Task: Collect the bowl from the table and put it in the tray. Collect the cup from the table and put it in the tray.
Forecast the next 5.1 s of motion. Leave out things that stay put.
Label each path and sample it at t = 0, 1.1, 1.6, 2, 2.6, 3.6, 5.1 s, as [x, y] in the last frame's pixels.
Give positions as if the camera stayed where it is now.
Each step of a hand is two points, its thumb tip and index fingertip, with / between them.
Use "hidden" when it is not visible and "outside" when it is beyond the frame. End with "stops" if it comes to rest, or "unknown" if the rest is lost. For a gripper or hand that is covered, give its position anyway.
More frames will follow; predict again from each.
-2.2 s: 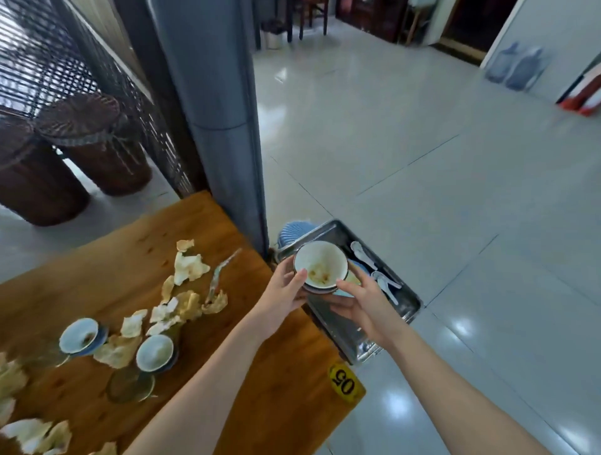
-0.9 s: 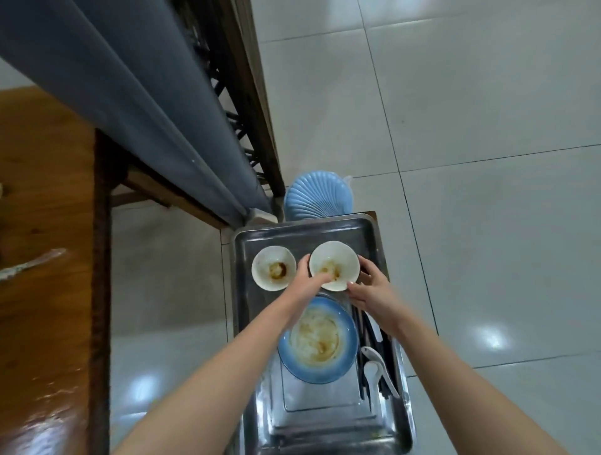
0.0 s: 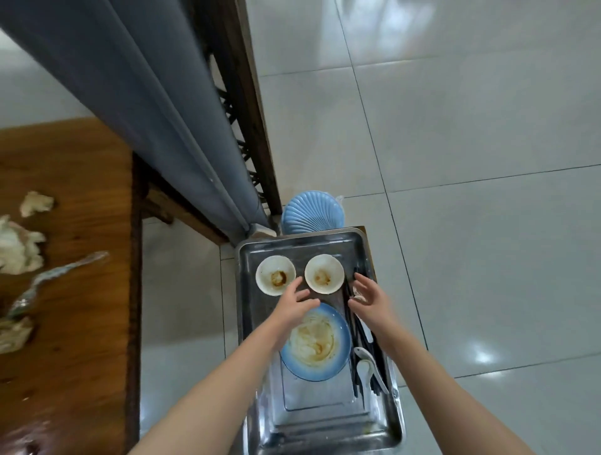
left hand: [319, 301]/[300, 278] outside outside outside outside outside outside
right hand: [348, 303]/[352, 275] outside outside outside outside outside outside

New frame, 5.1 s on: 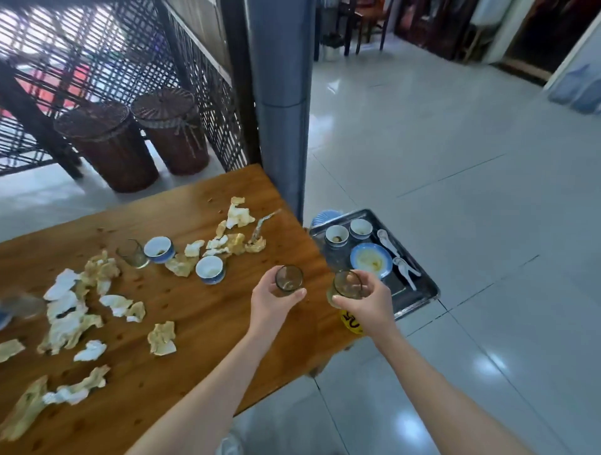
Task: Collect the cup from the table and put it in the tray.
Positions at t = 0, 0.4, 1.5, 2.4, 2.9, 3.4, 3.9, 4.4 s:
green tinted glass: [346, 287] [394, 279] [439, 247] [422, 285] [414, 275] [410, 272] stops
dark green tinted glass: [288, 280] [342, 269] [399, 257] [401, 289] [399, 278] stops
left hand: [307, 291]/[287, 268] [361, 282]/[346, 259] [414, 263]/[399, 251] [412, 295]/[401, 282] [409, 283]/[397, 271] [409, 286]/[391, 273] [403, 272]/[387, 256] [357, 261]/[335, 245]
right hand: [330, 299]/[346, 275] [379, 290]/[395, 268] [433, 258]/[437, 244] [420, 295]/[420, 281] [410, 284]/[411, 271] [413, 283]/[408, 264] [433, 259]/[427, 241] [399, 222]/[393, 202]

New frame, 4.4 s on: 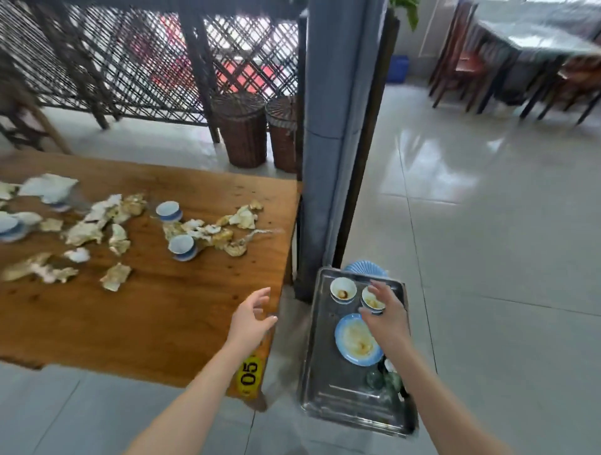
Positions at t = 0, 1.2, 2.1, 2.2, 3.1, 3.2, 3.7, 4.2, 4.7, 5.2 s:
clear glass: hidden [20, 188] [57, 184] [62, 186] [93, 179] [104, 191] [172, 288] [275, 323] [342, 299] [367, 355]
green tinted glass: [155, 207] [155, 207] [161, 206] [163, 208] [154, 207] [166, 223] [232, 346] [333, 389] [420, 352] [444, 390]
left hand: [276, 318]/[270, 289] [14, 247]/[15, 229] [76, 202]/[74, 182] [79, 204]/[78, 184] [112, 200]/[115, 182] [122, 212]/[126, 192] [187, 311]/[197, 279] [283, 347]/[294, 315] [348, 321]/[352, 295] [373, 375]/[368, 348]
right hand: [359, 312]/[365, 285] [126, 219]/[135, 201] [149, 212]/[167, 195] [152, 213]/[170, 198] [141, 212]/[161, 196] [151, 225]/[177, 212] [208, 347]/[243, 333] [304, 389]/[340, 379] [392, 353]/[426, 346] [419, 389]/[446, 380]

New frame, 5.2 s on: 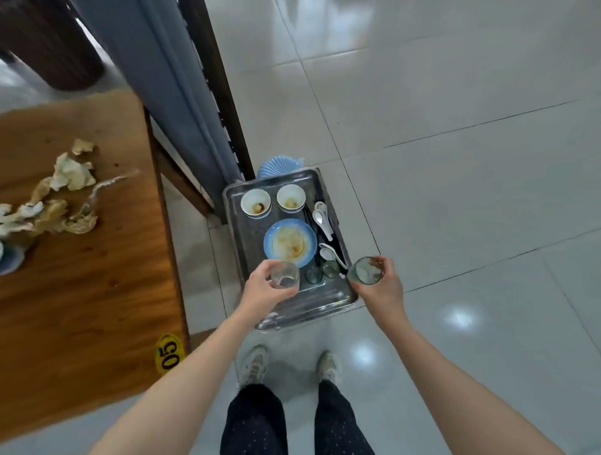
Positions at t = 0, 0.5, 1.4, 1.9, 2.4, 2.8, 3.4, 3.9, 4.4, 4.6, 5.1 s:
clear glass: [285, 277] [310, 296] [316, 295] stops
green tinted glass: [366, 272] [351, 290] [337, 290] stops
blue and white teacup: [8, 257] [8, 257] [8, 257] [8, 257] [8, 257] [8, 257] [8, 257] [8, 257] outside outside outside
left hand: [299, 290]/[287, 265] [321, 310]/[310, 288] [325, 310]/[310, 287] [289, 306]/[273, 281] [158, 313]/[134, 282] outside outside outside outside outside outside
right hand: [345, 280]/[367, 261] [342, 298]/[349, 282] [339, 301]/[336, 279] [352, 283]/[356, 261] [278, 258]/[272, 230] [73, 308]/[66, 271] outside outside/[1, 246] outside outside outside

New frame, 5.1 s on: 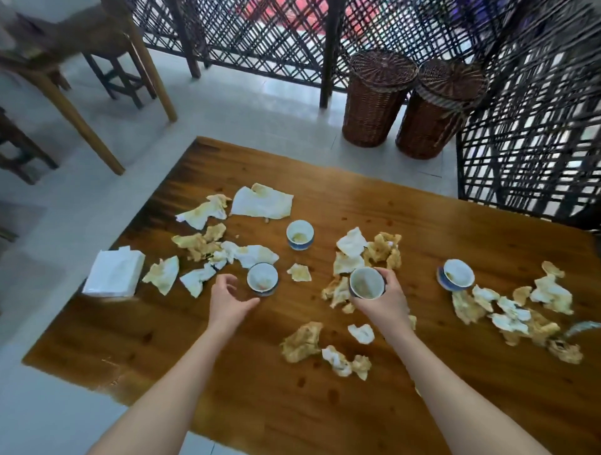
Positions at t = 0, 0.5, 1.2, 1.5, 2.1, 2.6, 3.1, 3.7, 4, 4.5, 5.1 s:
blue and white teacup: [366, 283] [355, 285] [534, 423] outside outside outside outside outside outside outside outside
blue and white teacup: [262, 279] [265, 275] [418, 348] outside outside outside outside outside outside outside outside
left hand: [260, 298]/[239, 281] [279, 292]/[263, 261] [431, 374]/[415, 327] outside/[553, 451] outside outside outside outside outside outside outside
right hand: [347, 297]/[370, 270] [336, 298]/[358, 271] [493, 425]/[541, 403] outside outside outside outside outside outside outside outside

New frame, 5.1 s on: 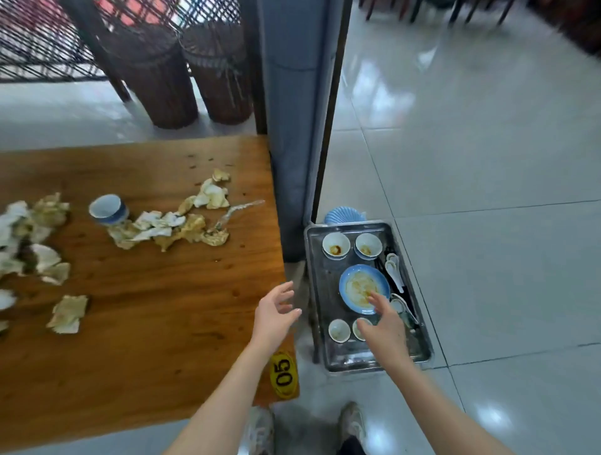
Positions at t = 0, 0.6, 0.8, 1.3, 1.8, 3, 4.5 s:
blue and white teacup with brown residue: [109, 209] [109, 209] [109, 209] [109, 209] [109, 209] outside [254, 398]
blue and white teacup: outside outside outside outside outside outside [171, 317]
left hand: [300, 311]/[291, 282] [123, 312]/[112, 281] [74, 316]/[56, 288] [3, 263]/outside outside outside [180, 348]/[171, 297]
right hand: [357, 322]/[366, 293] [257, 284]/[266, 251] [219, 269]/[227, 236] [125, 249]/[142, 220] [96, 226]/[124, 199] outside/[8, 215] [222, 407]/[273, 373]

